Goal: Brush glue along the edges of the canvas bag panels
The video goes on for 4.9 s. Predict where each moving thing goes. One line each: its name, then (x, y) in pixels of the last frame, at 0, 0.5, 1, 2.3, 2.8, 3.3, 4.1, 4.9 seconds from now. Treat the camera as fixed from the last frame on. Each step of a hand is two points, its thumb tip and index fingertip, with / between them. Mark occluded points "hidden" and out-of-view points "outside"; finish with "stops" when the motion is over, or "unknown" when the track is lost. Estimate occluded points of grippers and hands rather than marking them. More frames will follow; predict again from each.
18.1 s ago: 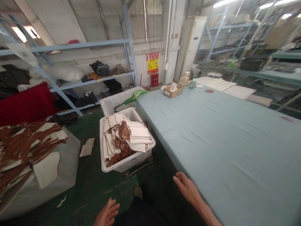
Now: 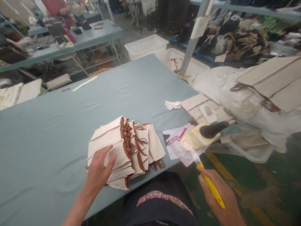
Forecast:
yellow-handled glue brush: (207, 178) (222, 174) (211, 174) outside hidden hidden hidden hidden
cream canvas bag with brown trim: (108, 148) (116, 141) (110, 144) hidden hidden hidden outside outside
left hand: (114, 156)/(113, 147) (123, 145)/(128, 143) (103, 137)/(107, 136) unknown
right hand: (203, 180)/(198, 171) (221, 171)/(213, 168) (209, 170)/(204, 167) outside unknown

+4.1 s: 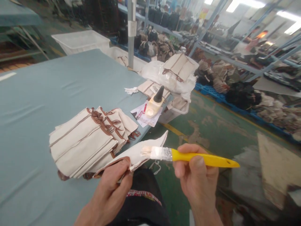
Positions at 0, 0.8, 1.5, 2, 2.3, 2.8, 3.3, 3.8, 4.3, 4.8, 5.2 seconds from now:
yellow-handled glue brush: (187, 157) (197, 156) (192, 152) (197, 147) (197, 148) (193, 149) (192, 136) (199, 130) (212, 136) (208, 150) (218, 161)
cream canvas bag with brown trim: (134, 155) (142, 150) (147, 142) (150, 139) (152, 138) (153, 140) (150, 142) (151, 141) (166, 142) (166, 151) (166, 157)
left hand: (128, 168)/(127, 184) (138, 161)/(141, 175) (146, 151)/(148, 163) (149, 147)/(152, 160) (151, 148)/(154, 158) (152, 149)/(156, 159) (155, 151)/(161, 158) (155, 148)/(159, 157) (157, 137)/(155, 138) (166, 146)/(155, 153) (167, 149)/(157, 151)
right hand: (198, 154)/(178, 152) (184, 150)/(178, 152) (176, 145)/(174, 150) (182, 141)/(180, 145) (185, 141)/(181, 148) (185, 141)/(181, 149) (182, 129)/(181, 139) (189, 123)/(186, 134) (212, 134)/(198, 138) (188, 145)/(186, 146) (197, 158)/(190, 155)

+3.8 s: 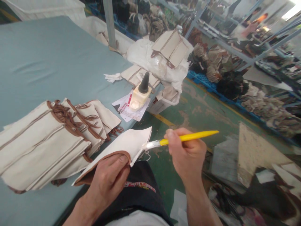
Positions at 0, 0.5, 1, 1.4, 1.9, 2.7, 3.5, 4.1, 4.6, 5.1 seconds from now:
yellow-handled glue brush: (179, 139) (191, 166) (180, 203) outside (168, 217) outside (187, 225) (192, 194) (192, 162) (185, 134)
cream canvas bag with brown trim: (120, 151) (134, 157) (127, 177) (123, 191) (118, 210) (136, 190) (133, 181) (135, 179) (143, 184) (145, 175)
left hand: (125, 160)/(128, 173) (120, 154)/(122, 150) (125, 174)/(115, 177) (122, 184)/(117, 176) (121, 206)/(122, 175) (129, 188)/(133, 181) (134, 178)/(134, 179) (131, 176)/(131, 180) (120, 193)/(132, 168) (136, 185)/(140, 194)
right hand: (167, 128)/(164, 142) (190, 167)/(171, 163) (147, 189)/(143, 194) (156, 223)/(148, 211) (144, 205)/(139, 215) outside (163, 212)/(161, 201) (171, 178)/(169, 174) (176, 153)/(173, 144) (182, 128)/(177, 126)

